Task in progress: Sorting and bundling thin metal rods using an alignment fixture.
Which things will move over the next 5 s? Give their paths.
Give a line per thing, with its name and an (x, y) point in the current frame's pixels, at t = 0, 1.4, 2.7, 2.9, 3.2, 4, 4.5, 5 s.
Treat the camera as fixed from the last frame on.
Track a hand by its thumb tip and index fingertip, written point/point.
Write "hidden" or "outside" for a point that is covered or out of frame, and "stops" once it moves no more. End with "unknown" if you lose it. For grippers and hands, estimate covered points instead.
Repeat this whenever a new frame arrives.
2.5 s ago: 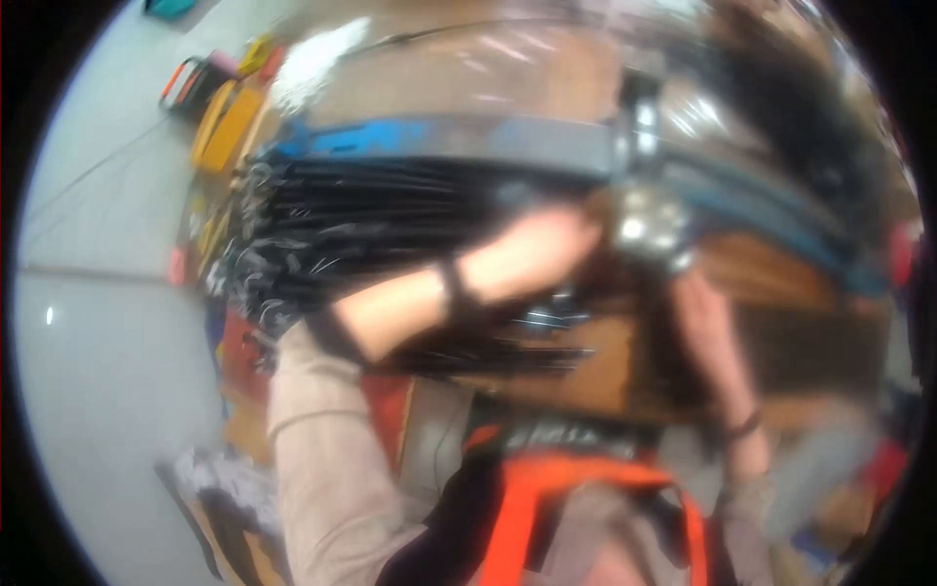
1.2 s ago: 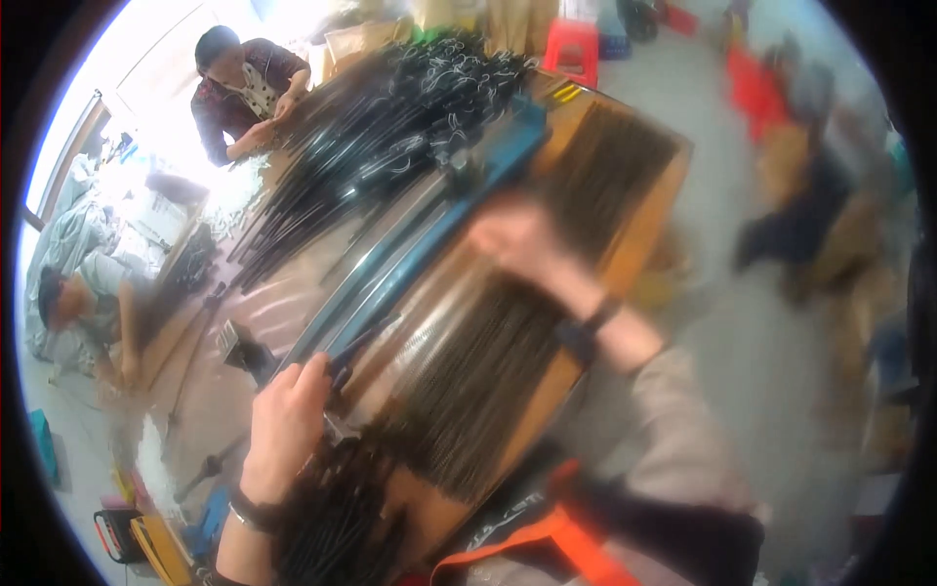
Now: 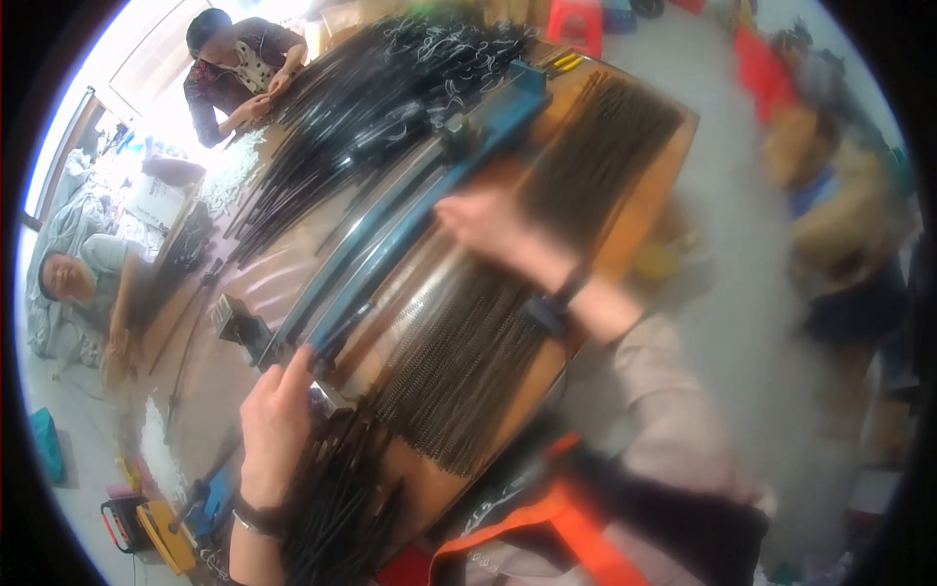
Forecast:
black metal tube with end fitting: (286, 398) (269, 460) (222, 486) (224, 489) (245, 416) (254, 415) (256, 411) (215, 408)
long thin coil spring: (439, 223) (342, 351) (183, 332) hidden hidden hidden hidden hidden
left hand: (304, 381)/(311, 351) (268, 471)/(264, 448) (206, 502)/(197, 491) (210, 496)/(200, 485) (254, 384)/(252, 386) (258, 380)/(258, 386) (256, 384)/(258, 389) (228, 395)/(226, 394)
right hand: (430, 223)/(426, 201) (339, 388)/(318, 369) (264, 375)/(256, 374) (322, 263)/(318, 270) (420, 162)/(415, 159) (383, 296)/(361, 285) (366, 343)/(349, 330) (400, 399)/(386, 381)

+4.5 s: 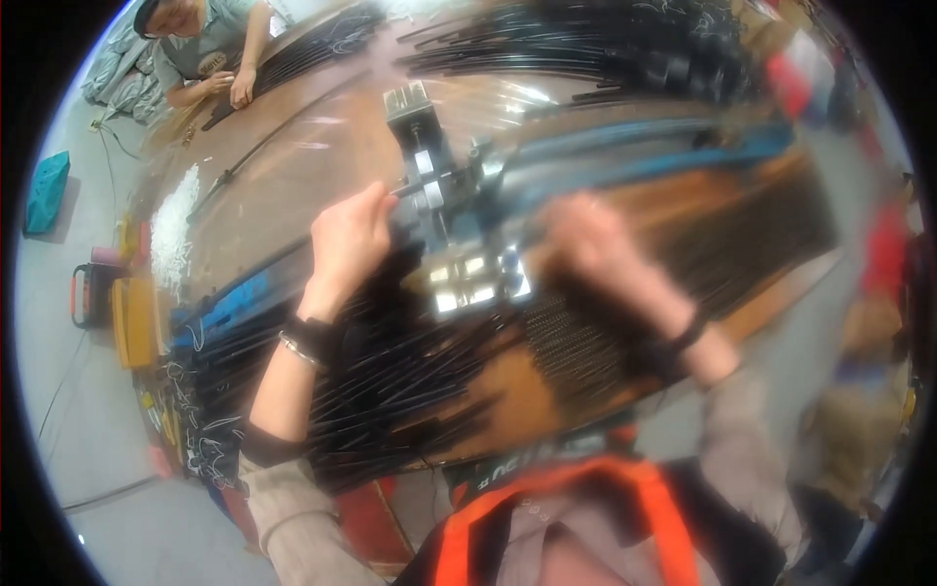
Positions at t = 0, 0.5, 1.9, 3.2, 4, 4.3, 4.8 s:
black metal tube with end fitting: (329, 229) (281, 202) (278, 163) (278, 163) (278, 163) hidden hidden
black metal tube with end fitting: hidden hidden (412, 306) (397, 265) (209, 320) (209, 313) (213, 312)
long thin coil spring: hidden hidden (631, 206) (601, 237) (316, 31) (333, 46) (318, 44)
left hand: (387, 200)/(383, 206) (337, 194)/(335, 191) (427, 310)/(464, 280) (403, 259)/(438, 230) (211, 330)/(203, 313) (213, 322)/(203, 306) (221, 319)/(210, 304)
right hand: (562, 236)/(551, 212) (549, 310)/(550, 284) (622, 233)/(641, 185) (591, 251)/(589, 206) (392, 167)/(391, 168) (389, 193)/(386, 183) (390, 189)/(377, 175)

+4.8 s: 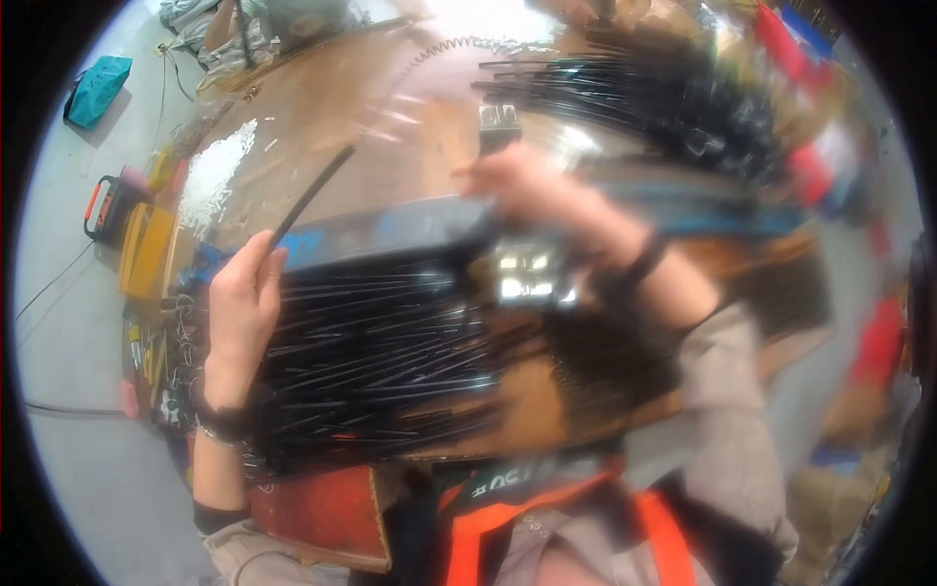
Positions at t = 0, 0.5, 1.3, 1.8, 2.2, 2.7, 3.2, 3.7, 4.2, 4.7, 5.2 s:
black metal tube with end fitting: (269, 246) (324, 240) (376, 227) (367, 217) (380, 222) (336, 183) (340, 161) (346, 140) stops
black metal tube with end fitting: hidden hidden hidden hidden hidden hidden hidden (402, 397) (466, 361) (555, 232) (592, 214)
long thin coil spring: hidden hidden hidden hidden hidden hidden hidden hidden (611, 360) (693, 265) (734, 255)
left hand: (280, 253)/(272, 236) (363, 240)/(376, 226) (475, 198)/(460, 199) (467, 201)/(456, 205) (464, 203)/(454, 205) (401, 209)/(395, 196) (442, 376)/(431, 370) (493, 370)/(489, 356) (518, 373)/(530, 357) (555, 240)/(584, 226) (622, 245)/(649, 222)
right hand: (469, 191)/(459, 176) (692, 191)/(691, 185) (700, 200)/(699, 191) (634, 261)/(633, 241) (595, 265)/(596, 248) (571, 339)/(578, 321) (573, 326)/(574, 318) (569, 351)/(558, 341) (577, 366)/(571, 338) (672, 265)/(680, 237) (746, 250)/(750, 244)

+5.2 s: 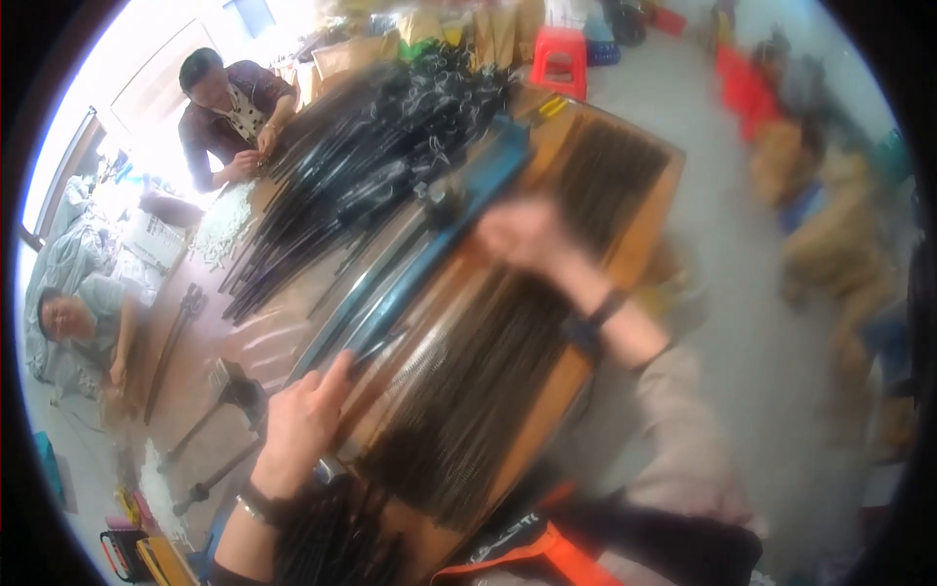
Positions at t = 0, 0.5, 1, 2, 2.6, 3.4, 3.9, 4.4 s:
black metal tube with end fitting: (293, 410) (290, 436) (254, 513) (172, 547) (190, 558) (195, 561) (193, 565) (220, 518)
long thin coil spring: (480, 249) (444, 292) (375, 402) (172, 335) (164, 356) (162, 373) hidden hidden
left hand: (342, 395)/(342, 358) (327, 414)/(331, 388) (274, 493)/(273, 464) (187, 528)/(175, 515) (208, 546)/(197, 536) (213, 549)/(203, 540) (210, 550)/(200, 541) (264, 441)/(260, 444)
right hand: (487, 230)/(485, 221) (436, 288)/(429, 275) (363, 420)/(358, 401) (245, 421)/(242, 412) (242, 428)/(240, 417) (241, 425)/(238, 417) (273, 388)/(272, 388) (414, 225)/(411, 221)

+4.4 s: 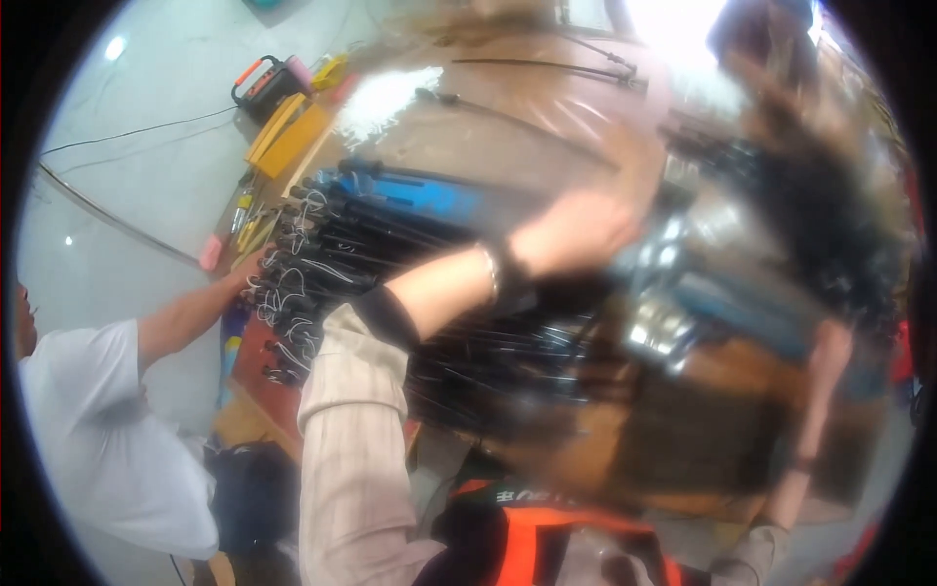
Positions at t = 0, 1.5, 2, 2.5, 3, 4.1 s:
black metal tube with end fitting: (520, 208) (533, 193) (533, 169) (532, 145) (532, 121) (532, 121)
black metal tube with end fitting: hidden hidden hidden hidden (575, 382) (726, 346)
long thin coil spring: hidden hidden hidden hidden (690, 427) (815, 440)
left hand: (628, 239)/(618, 233) (627, 227)/(623, 224) (535, 398)/(531, 380) (565, 392)/(560, 383) (604, 400)/(613, 389) (730, 364)/(753, 357)
right hand: (822, 330)/(824, 325) (682, 369)/(693, 349) (658, 400)/(668, 398) (653, 408)/(659, 403) (662, 408)/(662, 410) (827, 430)/(831, 434)

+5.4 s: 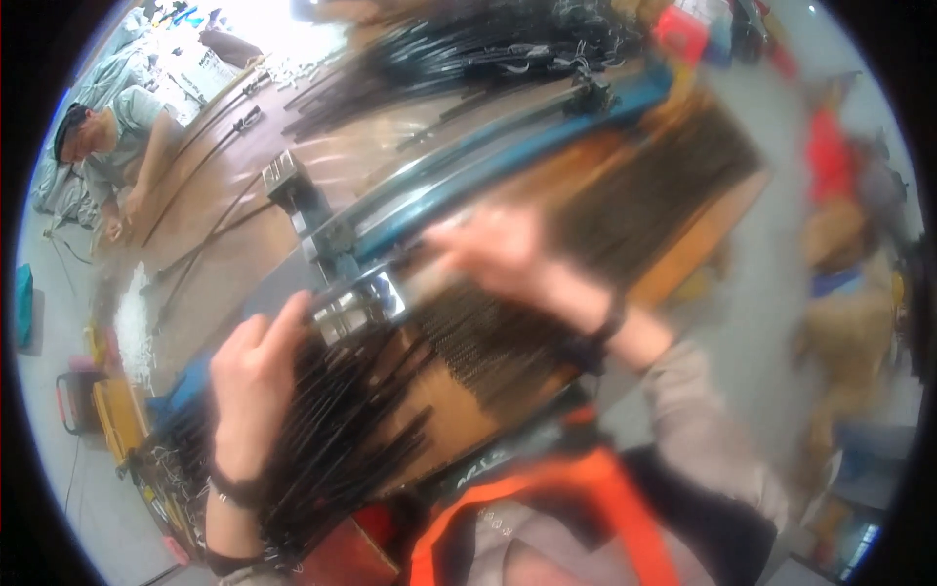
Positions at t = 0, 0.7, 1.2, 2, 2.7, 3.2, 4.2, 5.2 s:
black metal tube with end fitting: (271, 330) (156, 384) (171, 388) (237, 327) (238, 315) (237, 323) hidden hidden
black metal tube with end fitting: hidden hidden hidden hidden hidden hidden (324, 435) (339, 408)
long thin coil spring: (442, 242) (229, 119) (216, 155) hidden hidden hidden hidden hidden
left hand: (277, 344)/(291, 305) (160, 388)/(149, 371) (177, 385)/(164, 368) (296, 254)/(289, 260) (294, 256)/(290, 269) (292, 268)/(285, 279) (369, 394)/(355, 394) (394, 394)/(390, 369)
right hand: (445, 260)/(441, 232) (290, 238)/(287, 234) (294, 248)/(299, 239) (545, 103)/(544, 98) (481, 190)/(460, 173) (450, 258)/(431, 244) (441, 332)/(441, 321) (446, 341)/(414, 318)

